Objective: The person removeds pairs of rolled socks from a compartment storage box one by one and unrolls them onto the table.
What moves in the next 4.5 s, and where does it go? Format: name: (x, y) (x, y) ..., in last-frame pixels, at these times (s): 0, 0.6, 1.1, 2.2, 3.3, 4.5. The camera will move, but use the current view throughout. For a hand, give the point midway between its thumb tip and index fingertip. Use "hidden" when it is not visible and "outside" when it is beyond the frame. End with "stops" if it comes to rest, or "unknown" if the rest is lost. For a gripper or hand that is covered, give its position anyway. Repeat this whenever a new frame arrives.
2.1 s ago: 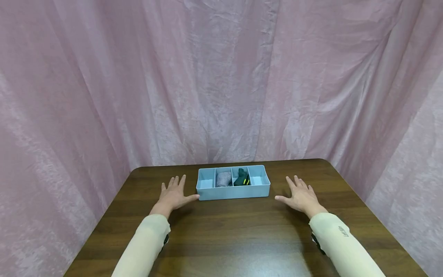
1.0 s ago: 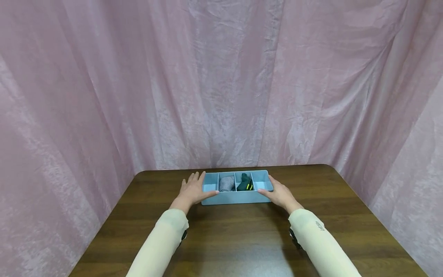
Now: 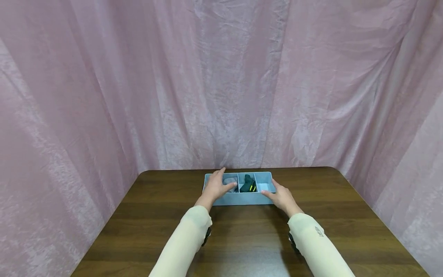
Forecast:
gray sock with blue trim: (230, 182) (230, 182) (233, 180) (232, 178) (231, 171) (234, 185)
left hand: (228, 175) (229, 174) (231, 178) (231, 186) (226, 173) (228, 184)

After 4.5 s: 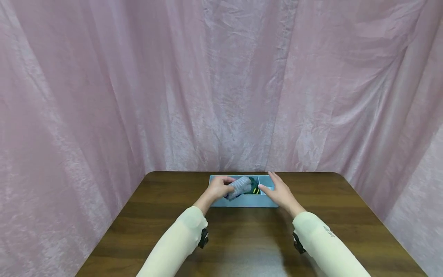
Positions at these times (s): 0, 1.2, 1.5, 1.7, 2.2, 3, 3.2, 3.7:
gray sock with blue trim: (239, 186) (233, 217) (228, 226) (225, 233) (219, 247) (215, 251) stops
left hand: (233, 186) (226, 212) (221, 221) (218, 227) (212, 243) (212, 248) stops
right hand: (261, 178) (237, 213) (230, 220) (225, 227) (220, 243) (215, 246) stops

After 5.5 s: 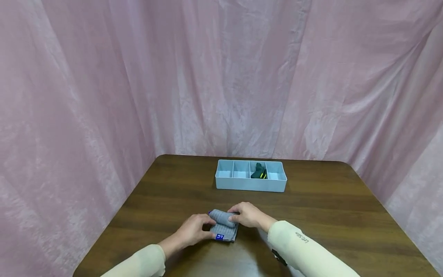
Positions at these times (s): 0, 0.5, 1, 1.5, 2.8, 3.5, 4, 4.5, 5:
left hand: (214, 230) (215, 232) (214, 232) (215, 230) (215, 234) (215, 237) stops
right hand: (225, 217) (224, 216) (227, 212) (225, 210) (229, 205) (234, 200) stops

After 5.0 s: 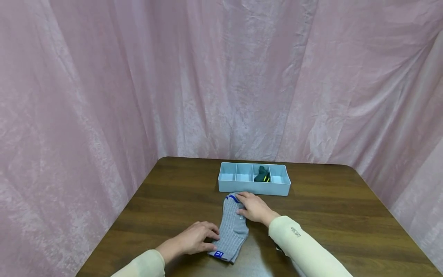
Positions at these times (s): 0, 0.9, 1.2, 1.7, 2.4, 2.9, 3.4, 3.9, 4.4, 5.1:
gray sock with blue trim: (233, 227) (230, 228) (224, 227) (223, 227) (221, 226) (221, 221) (222, 222) stops
left hand: (217, 243) (211, 240) (202, 232) (202, 231) (200, 232) (198, 224) (198, 216) (201, 207) (206, 215) (208, 210)
right hand: (234, 202) (240, 207) (246, 212) (239, 209) (241, 214) (243, 217) (245, 224) (242, 219) (243, 226) (241, 233)

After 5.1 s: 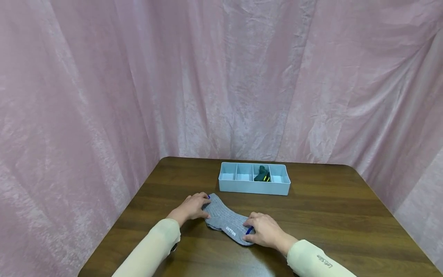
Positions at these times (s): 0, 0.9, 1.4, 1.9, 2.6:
left hand: (209, 209) (216, 215) (218, 215) (220, 213) (224, 211)
right hand: (241, 232) (237, 232) (234, 237) (231, 241) (224, 242)

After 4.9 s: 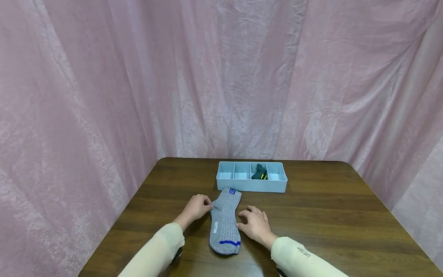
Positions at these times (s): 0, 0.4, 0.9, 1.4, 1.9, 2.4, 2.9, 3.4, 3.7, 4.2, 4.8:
gray sock with blue trim: (224, 220) (217, 219) (217, 219) (216, 219) (208, 219) (200, 219) stops
gray sock with blue trim: hidden (234, 229) (234, 229) (233, 228) (229, 225) (224, 223) stops
left hand: (210, 206) (203, 205) (203, 205) (202, 205) (195, 207) (187, 206) (198, 209) (201, 212) (202, 212) (207, 201) (217, 179)

